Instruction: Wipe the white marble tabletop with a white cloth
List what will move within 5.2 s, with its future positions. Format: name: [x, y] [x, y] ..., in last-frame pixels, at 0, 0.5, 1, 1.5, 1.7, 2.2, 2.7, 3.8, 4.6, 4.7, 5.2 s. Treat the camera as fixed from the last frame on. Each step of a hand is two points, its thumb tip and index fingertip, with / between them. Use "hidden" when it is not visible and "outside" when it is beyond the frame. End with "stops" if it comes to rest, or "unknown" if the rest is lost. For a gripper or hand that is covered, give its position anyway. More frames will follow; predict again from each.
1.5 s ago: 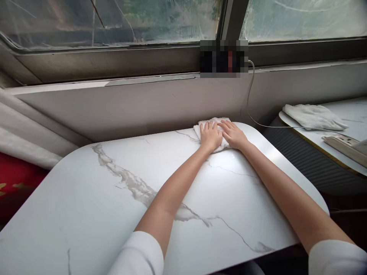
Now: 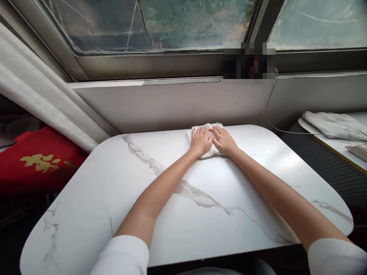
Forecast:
white wiping cloth: [208, 140] [203, 135] [206, 176] [200, 229] [192, 201] [181, 140] [180, 138] [171, 205] [160, 140] [160, 139] [160, 154]
left hand: [209, 136]/[209, 129] [206, 130]/[206, 125] [212, 171]/[211, 158] [207, 224]/[205, 197] [198, 195]/[196, 176] [181, 136]/[183, 130] [182, 134]/[183, 128] [174, 197]/[175, 178] [161, 133]/[164, 128] [161, 133]/[164, 128] [162, 150]/[164, 142]
right hand: [213, 138]/[209, 131] [210, 132]/[206, 126] [216, 175]/[210, 159] [209, 230]/[202, 201] [201, 199]/[194, 177] [186, 138]/[183, 130] [186, 136]/[183, 128] [177, 205]/[173, 181] [166, 135]/[163, 129] [166, 135]/[163, 129] [166, 153]/[164, 142]

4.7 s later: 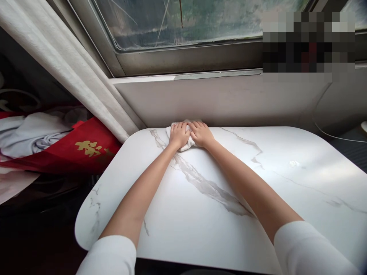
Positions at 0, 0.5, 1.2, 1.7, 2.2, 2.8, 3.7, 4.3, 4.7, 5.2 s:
white wiping cloth: [185, 135] [186, 151] [168, 233] [163, 162] [165, 138] [165, 141] [133, 223] [130, 176] [144, 151] [148, 141]
left hand: [187, 129]/[189, 125] [188, 146]/[189, 138] [170, 222]/[175, 197] [164, 155]/[168, 146] [165, 132]/[168, 128] [165, 136]/[168, 131] [133, 213]/[142, 192] [130, 166]/[136, 158] [143, 144]/[147, 140] [147, 134]/[150, 130]
right hand: [192, 131]/[188, 125] [192, 150]/[190, 139] [172, 239]/[170, 203] [166, 160]/[165, 147] [167, 136]/[167, 128] [167, 141]/[167, 131] [131, 232]/[136, 198] [130, 175]/[133, 160] [145, 149]/[145, 140] [150, 137]/[148, 130]

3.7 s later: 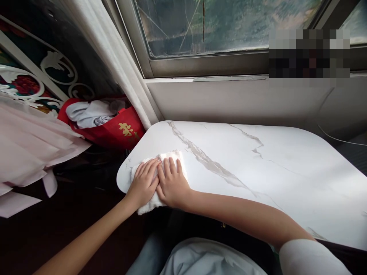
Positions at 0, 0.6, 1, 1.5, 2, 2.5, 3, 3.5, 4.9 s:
white wiping cloth: [156, 181] [153, 153] [163, 136] [166, 130] [166, 127] [159, 129] [148, 144] [140, 172] [170, 131]
left hand: [156, 175]/[162, 163] [154, 145]/[157, 141] [163, 131]/[166, 128] [166, 124]/[168, 122] [166, 121]/[169, 119] [157, 124]/[161, 121] [148, 137]/[152, 134] [139, 164]/[146, 157] [171, 125]/[174, 122]
right hand: [155, 185]/[159, 165] [154, 151]/[155, 141] [164, 135]/[164, 128] [168, 127]/[167, 121] [169, 124]/[168, 120] [158, 128]/[160, 121] [147, 144]/[151, 134] [138, 176]/[142, 158] [173, 128]/[172, 122]

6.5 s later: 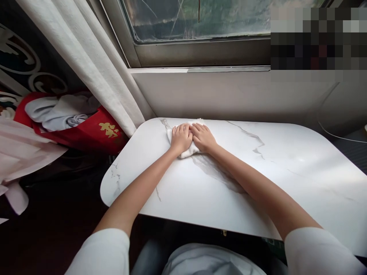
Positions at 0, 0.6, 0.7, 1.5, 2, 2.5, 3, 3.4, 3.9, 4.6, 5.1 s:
white wiping cloth: [188, 140] [192, 127] [193, 128] [204, 174] [216, 188] [216, 131] [217, 131] [224, 157] [246, 204] [241, 136] [241, 134]
left hand: [189, 131]/[191, 127] [193, 119]/[194, 116] [193, 121]/[195, 117] [209, 165]/[208, 153] [222, 179]/[222, 164] [218, 124]/[219, 120] [218, 125]/[219, 121] [228, 149]/[228, 140] [256, 197]/[252, 176] [244, 129]/[245, 125] [245, 129]/[245, 123]
right hand: [194, 135]/[189, 127] [197, 121]/[194, 117] [198, 122]/[194, 118] [212, 172]/[208, 155] [224, 188]/[218, 166] [223, 128]/[218, 121] [223, 129]/[218, 122] [232, 155]/[228, 143] [256, 205]/[250, 180] [249, 133]/[243, 126] [249, 132]/[245, 124]

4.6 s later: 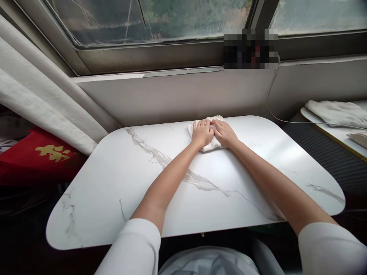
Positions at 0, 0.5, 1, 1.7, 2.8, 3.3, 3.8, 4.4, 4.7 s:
white wiping cloth: [209, 134] [209, 132] [234, 172] [237, 153] [243, 142] [301, 197] [294, 170] [258, 126] [257, 127]
left hand: [210, 127]/[211, 123] [211, 127]/[211, 121] [241, 166]/[236, 152] [242, 145]/[240, 136] [247, 135]/[243, 128] [315, 193]/[302, 172] [305, 163]/[297, 151] [262, 119]/[259, 115] [262, 120]/[259, 116]
right hand: [215, 130]/[209, 124] [215, 129]/[211, 122] [243, 172]/[236, 153] [247, 150]/[239, 138] [251, 139]/[244, 130] [318, 200]/[304, 177] [308, 169]/[296, 155] [266, 122]/[258, 115] [266, 121]/[260, 115]

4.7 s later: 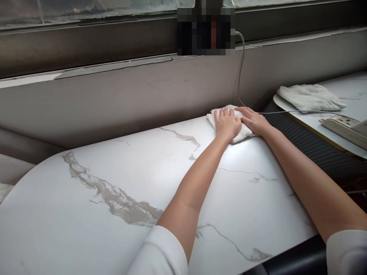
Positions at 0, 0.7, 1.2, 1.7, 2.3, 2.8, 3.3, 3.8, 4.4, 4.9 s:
white wiping cloth: [232, 125] [284, 203] [244, 182] [201, 134] [196, 130] [208, 188] [201, 223] [166, 148] [162, 138] [169, 205]
left hand: [236, 116]/[232, 111] [299, 198]/[286, 172] [253, 174]/[247, 156] [201, 126]/[201, 119] [197, 124]/[197, 118] [214, 177]/[213, 160] [206, 212]/[207, 186] [164, 141]/[167, 132] [160, 131]/[163, 125] [171, 196]/[171, 175]
right hand: [241, 117]/[234, 110] [300, 205]/[290, 176] [256, 177]/[244, 155] [206, 128]/[200, 119] [202, 125]/[197, 117] [218, 182]/[212, 159] [209, 217]/[201, 187] [171, 143]/[167, 132] [166, 133]/[163, 124] [174, 201]/[169, 176]

